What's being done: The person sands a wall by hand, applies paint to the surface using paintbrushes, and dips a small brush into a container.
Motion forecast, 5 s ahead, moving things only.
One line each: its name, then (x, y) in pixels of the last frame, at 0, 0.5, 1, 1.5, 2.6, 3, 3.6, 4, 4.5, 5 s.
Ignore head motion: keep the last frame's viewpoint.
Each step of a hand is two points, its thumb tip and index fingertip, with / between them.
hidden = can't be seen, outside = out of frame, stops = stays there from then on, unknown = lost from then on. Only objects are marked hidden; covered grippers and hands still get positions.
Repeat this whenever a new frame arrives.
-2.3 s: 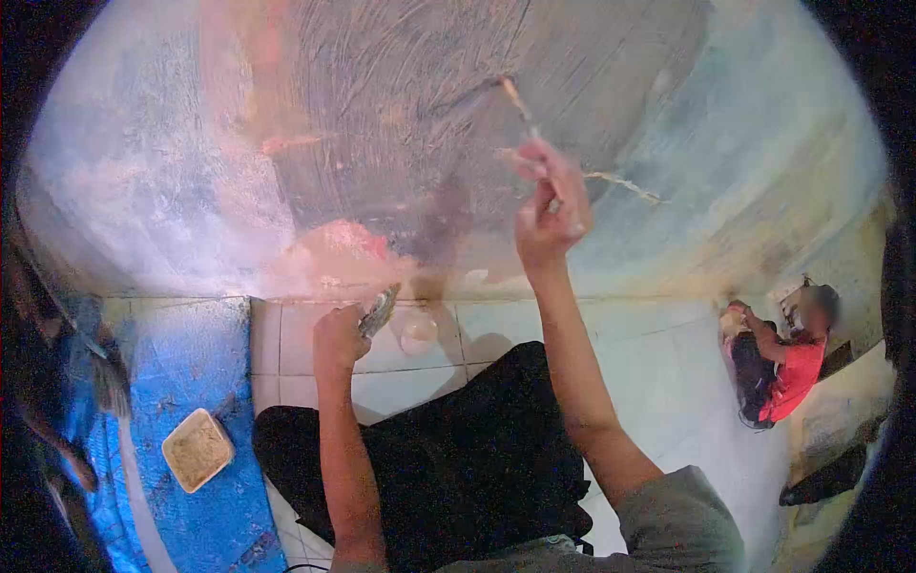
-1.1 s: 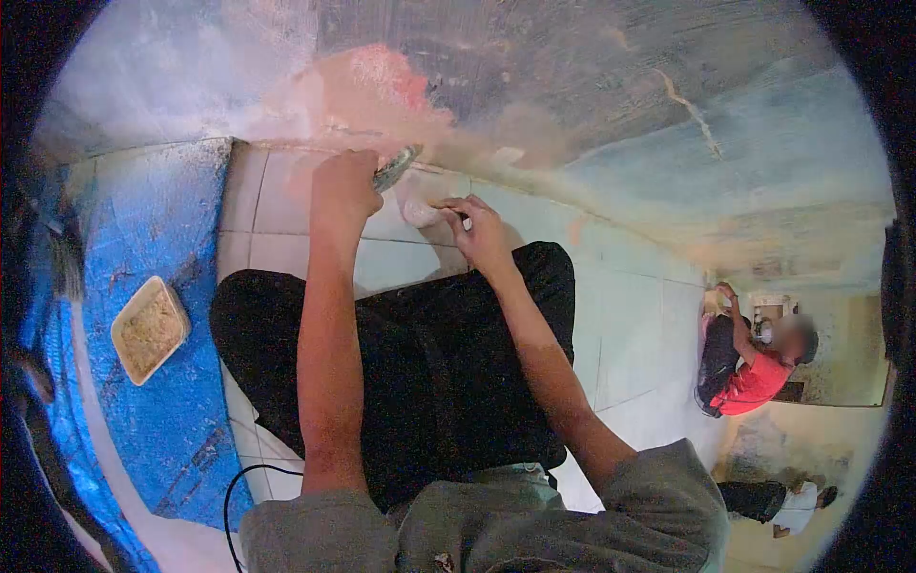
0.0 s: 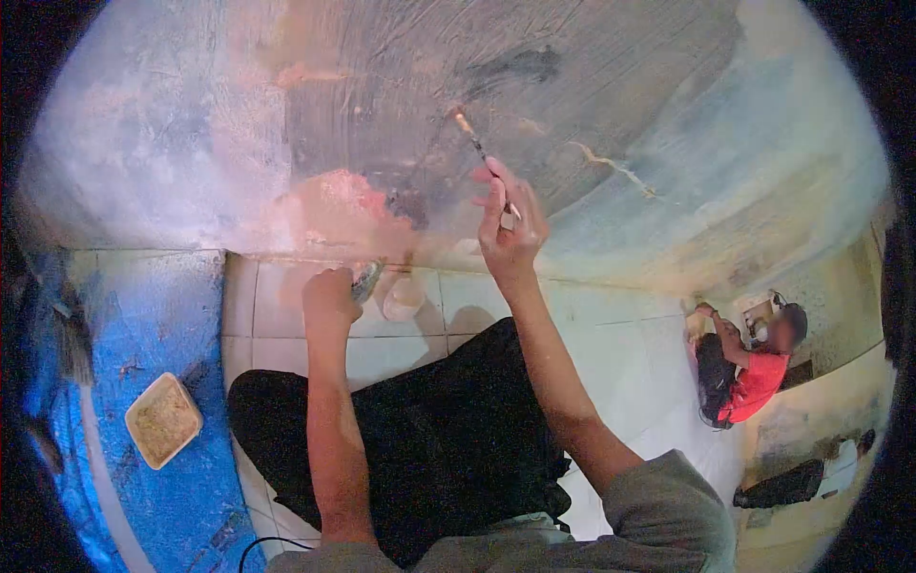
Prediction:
small thin paintbrush: (484, 158) (531, 151) (502, 174) (524, 152) (541, 108) (577, 97) (426, 301) (424, 299) (552, 160) (513, 95)
right hand: (515, 179)/(509, 158) (521, 179)/(519, 158) (511, 187)/(510, 168) (527, 164)/(522, 149) (547, 126)/(541, 111) (566, 120)/(566, 102) (425, 295)/(423, 294) (421, 295)/(421, 292) (571, 189)/(557, 165) (527, 128)/(516, 104)

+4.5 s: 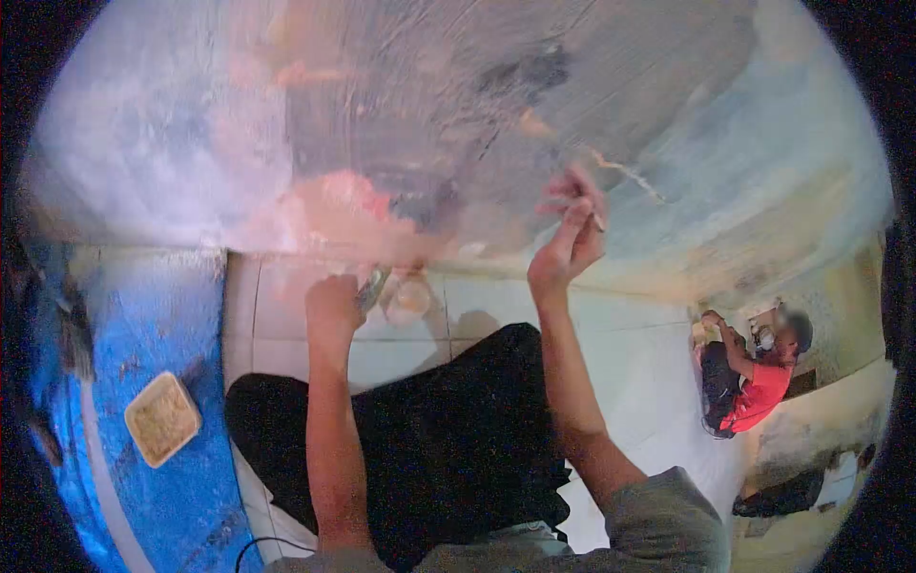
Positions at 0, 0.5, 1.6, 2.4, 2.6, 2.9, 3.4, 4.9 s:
small thin paintbrush: (564, 166) (525, 97) (584, 90) (490, 129) (573, 96) (511, 242) (483, 271) (486, 276)
wide flat paintbrush: (372, 288) (373, 291) (371, 289) (371, 291) (371, 288) (377, 255) (421, 74) (466, 212)
left hand: (352, 304)/(349, 297) (352, 304)/(349, 294) (353, 308)/(349, 297) (356, 306)/(350, 294) (352, 304)/(350, 292) (356, 289)/(357, 264) (410, 167)/(432, 89) (466, 275)/(466, 227)
right hand: (583, 197)/(569, 172) (539, 132)/(529, 106) (548, 130)/(542, 119) (527, 163)/(513, 155) (532, 143)/(529, 135) (510, 270)/(498, 272) (486, 283)/(479, 283) (493, 278)/(480, 278)

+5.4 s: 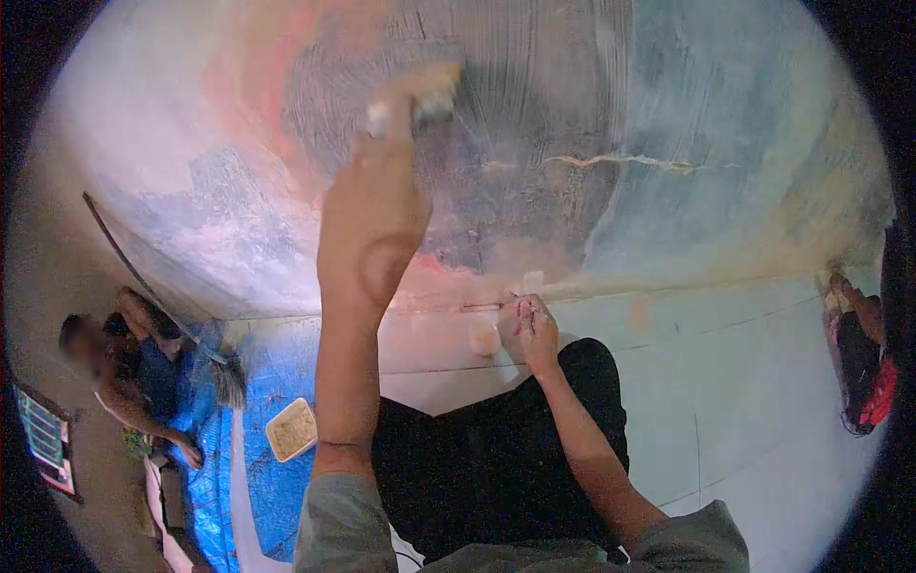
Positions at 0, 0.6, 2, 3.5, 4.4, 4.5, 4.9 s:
small thin paintbrush: (521, 304) (524, 309) (495, 332) (358, 82) (375, 34) (374, 67) (376, 3)
wide flat paintbrush: (411, 106) (422, 232) (420, 319) (398, 323) stops
left hand: (402, 178)/(400, 104) (437, 273)/(430, 229) (427, 325)/(429, 309) (410, 333)/(412, 323) stops
right hand: (524, 303)/(518, 307) (526, 305)/(523, 311) (494, 327)/(497, 325) (380, 83)/(365, 76) (408, 48)/(365, 54) (410, 52)/(372, 63) (404, 32)/(380, 39)

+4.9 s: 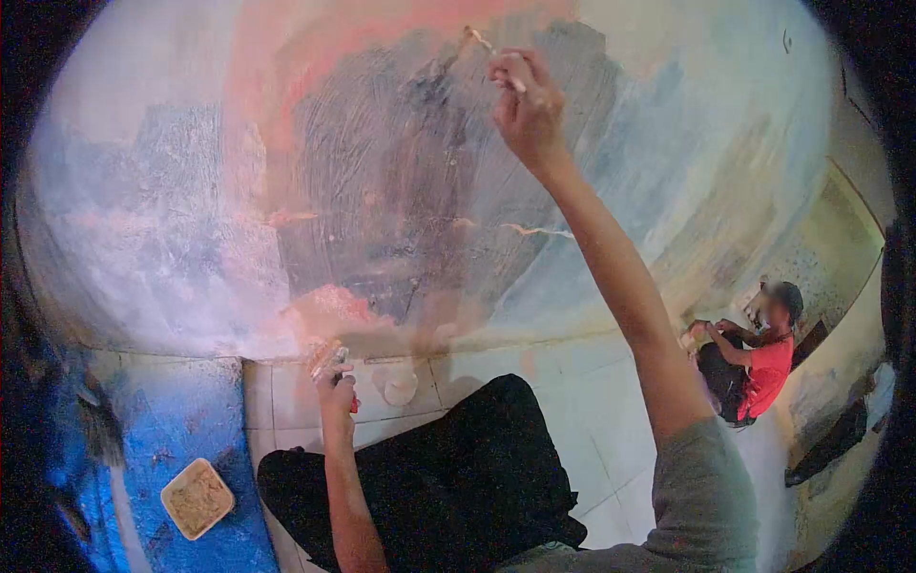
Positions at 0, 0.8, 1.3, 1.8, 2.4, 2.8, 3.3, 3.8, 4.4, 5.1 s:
small thin paintbrush: (494, 57) (501, 55) (491, 60) (488, 55) (456, 91) (441, 184) (468, 351) (424, 379) (419, 376) (440, 382)
wide flat paintbrush: (334, 367) (332, 361) (330, 364) (331, 363) (333, 364) (336, 365) (350, 371) (356, 365) (358, 366) (455, 324)
left hand: (350, 378)/(350, 366) (348, 376)/(347, 364) (349, 376)/(348, 365) (350, 376)/(349, 366) (351, 376)/(350, 365) (350, 378)/(351, 366) (363, 385)/(364, 380) (364, 388)/(357, 371) (364, 390)/(340, 361) (450, 388)/(438, 385)
right hand: (494, 91)/(480, 87) (493, 91)/(480, 84) (495, 80)/(481, 74) (497, 59)/(490, 57) (479, 93)/(473, 79) (454, 206)/(445, 192) (456, 347)/(454, 349) (421, 374)/(418, 375) (416, 379)/(416, 370) (455, 344)/(440, 360)

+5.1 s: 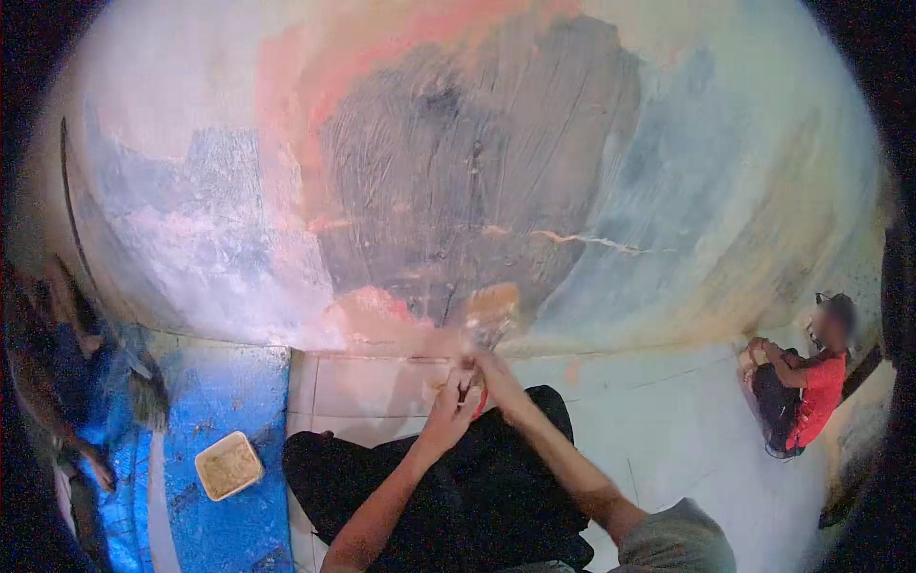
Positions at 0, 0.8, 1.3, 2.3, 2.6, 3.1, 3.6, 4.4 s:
small thin paintbrush: (464, 384) (439, 379) (440, 388) stops
wide flat paintbrush: (484, 328) (481, 75) (480, 192) (482, 241) (464, 235) (433, 225) (502, 38) (520, 155)
left hand: (473, 391)/(462, 386) (448, 387)/(440, 373) (451, 391)/(442, 369) (452, 389)/(447, 374) stops
right hand: (480, 347)/(468, 362) (489, 133)/(504, 75) (508, 213)/(509, 181) (506, 264)/(502, 230) (492, 54)/(501, 47) (456, 264)/(449, 210) (514, 64)/(529, 33) (535, 197)/(539, 155)

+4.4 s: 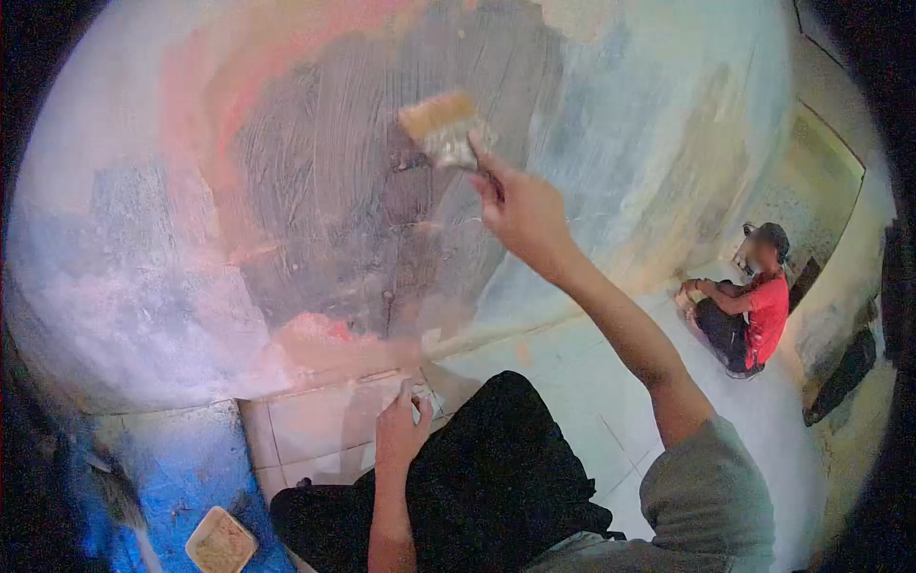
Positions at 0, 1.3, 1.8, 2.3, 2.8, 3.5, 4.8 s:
wide flat paintbrush: (454, 142) (443, 107) (437, 126) (463, 57) (464, 26) (467, 71) (406, 119)
right hand: (475, 184)/(473, 139) (467, 144)/(465, 95) (458, 160)/(457, 113) (482, 91)/(487, 49) (478, 64)/(485, 25) (484, 100)/(488, 64) (428, 170)/(426, 117)

